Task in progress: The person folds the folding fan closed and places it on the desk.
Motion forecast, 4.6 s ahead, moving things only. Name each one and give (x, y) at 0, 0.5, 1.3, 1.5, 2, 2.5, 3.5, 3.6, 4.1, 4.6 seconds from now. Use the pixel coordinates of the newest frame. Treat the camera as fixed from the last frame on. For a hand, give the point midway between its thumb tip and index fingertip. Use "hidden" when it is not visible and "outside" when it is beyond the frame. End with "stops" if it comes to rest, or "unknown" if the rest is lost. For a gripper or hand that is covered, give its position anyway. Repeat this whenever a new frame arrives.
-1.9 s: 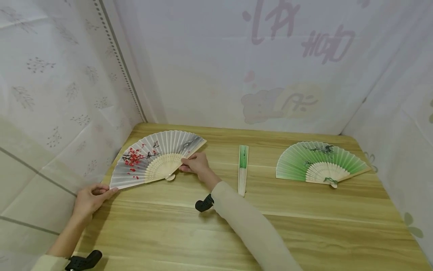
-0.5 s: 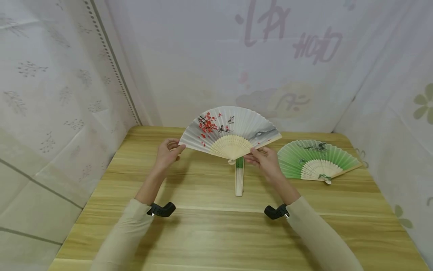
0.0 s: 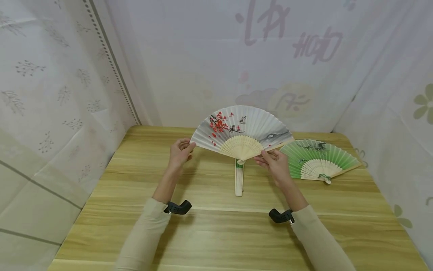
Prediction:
white folding fan with red blossoms: (242, 132) (241, 132) (241, 133) (240, 134) (240, 135) (240, 137) (240, 139) stops
left hand: (188, 142) (187, 140) (190, 136) (190, 134) (193, 132) (197, 131) (203, 128) stops
right hand: (256, 152) (256, 152) (254, 149) (253, 149) (252, 150) (250, 150) (248, 151) stops

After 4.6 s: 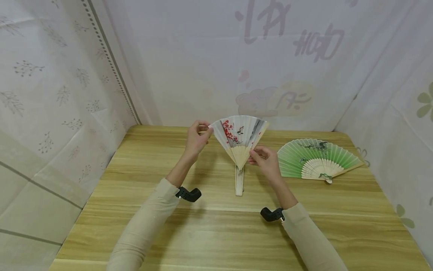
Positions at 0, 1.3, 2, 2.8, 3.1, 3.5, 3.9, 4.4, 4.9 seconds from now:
white folding fan with red blossoms: (239, 142) (238, 144) (237, 144) (237, 146) (236, 146) stops
left hand: (206, 128) (212, 126) (214, 126) (217, 125) (219, 126) (219, 126) (219, 127) (221, 128) (224, 133)
right hand: (245, 152) (242, 153) (240, 153) (238, 153) (237, 154) (236, 155) stops

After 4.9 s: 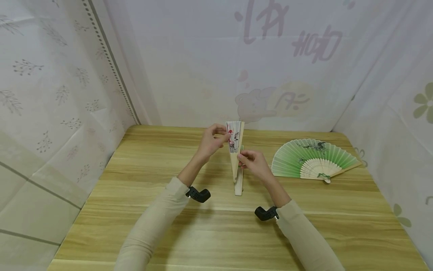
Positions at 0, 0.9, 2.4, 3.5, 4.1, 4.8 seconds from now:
white folding fan with red blossoms: (235, 149) (233, 150) (232, 150) (226, 151) (221, 154) (213, 161)
left hand: (224, 133) (223, 133) (223, 137) (220, 139) (214, 152) (205, 160)
right hand: (232, 156) (230, 157) (229, 158) (223, 157) (219, 158) (210, 164)

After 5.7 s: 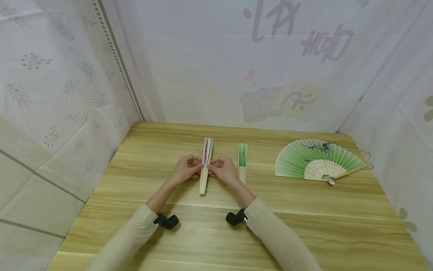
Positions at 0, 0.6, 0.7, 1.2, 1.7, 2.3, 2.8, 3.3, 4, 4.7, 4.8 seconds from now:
left hand: (197, 164) (192, 165) (192, 165) (189, 167) (190, 164) (208, 161) (224, 162) (249, 166) (269, 177) stops
right hand: (202, 165) (198, 167) (197, 167) (194, 169) (204, 163) (232, 156) (251, 155) (281, 161) (314, 168) (345, 175) (345, 176)

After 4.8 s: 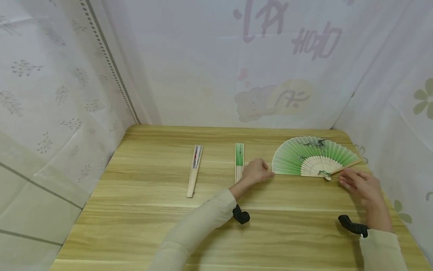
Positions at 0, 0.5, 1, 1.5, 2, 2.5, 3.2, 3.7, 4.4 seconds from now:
green folding fan with branch painting: (317, 156) (317, 156) (317, 156) (317, 156) (318, 156) (316, 156) (304, 138) (272, 130) (238, 130)
left hand: (266, 173) (267, 174) (270, 174) (270, 172) (269, 172) (268, 171) (251, 155) (218, 146) (183, 144)
right hand: (341, 171) (337, 171) (332, 169) (332, 170) (332, 170) (332, 168) (317, 155) (289, 148) (254, 148)

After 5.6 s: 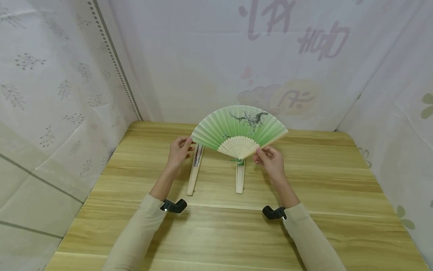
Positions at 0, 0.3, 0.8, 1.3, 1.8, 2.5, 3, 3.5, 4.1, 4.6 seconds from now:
left hand: (186, 139) (187, 137) (190, 132) (192, 131) (195, 130) (198, 129) (201, 127) (202, 125) (206, 122) (209, 121)
right hand: (253, 151) (252, 150) (252, 149) (251, 149) (249, 149) (248, 149) (248, 149) (246, 149) stops

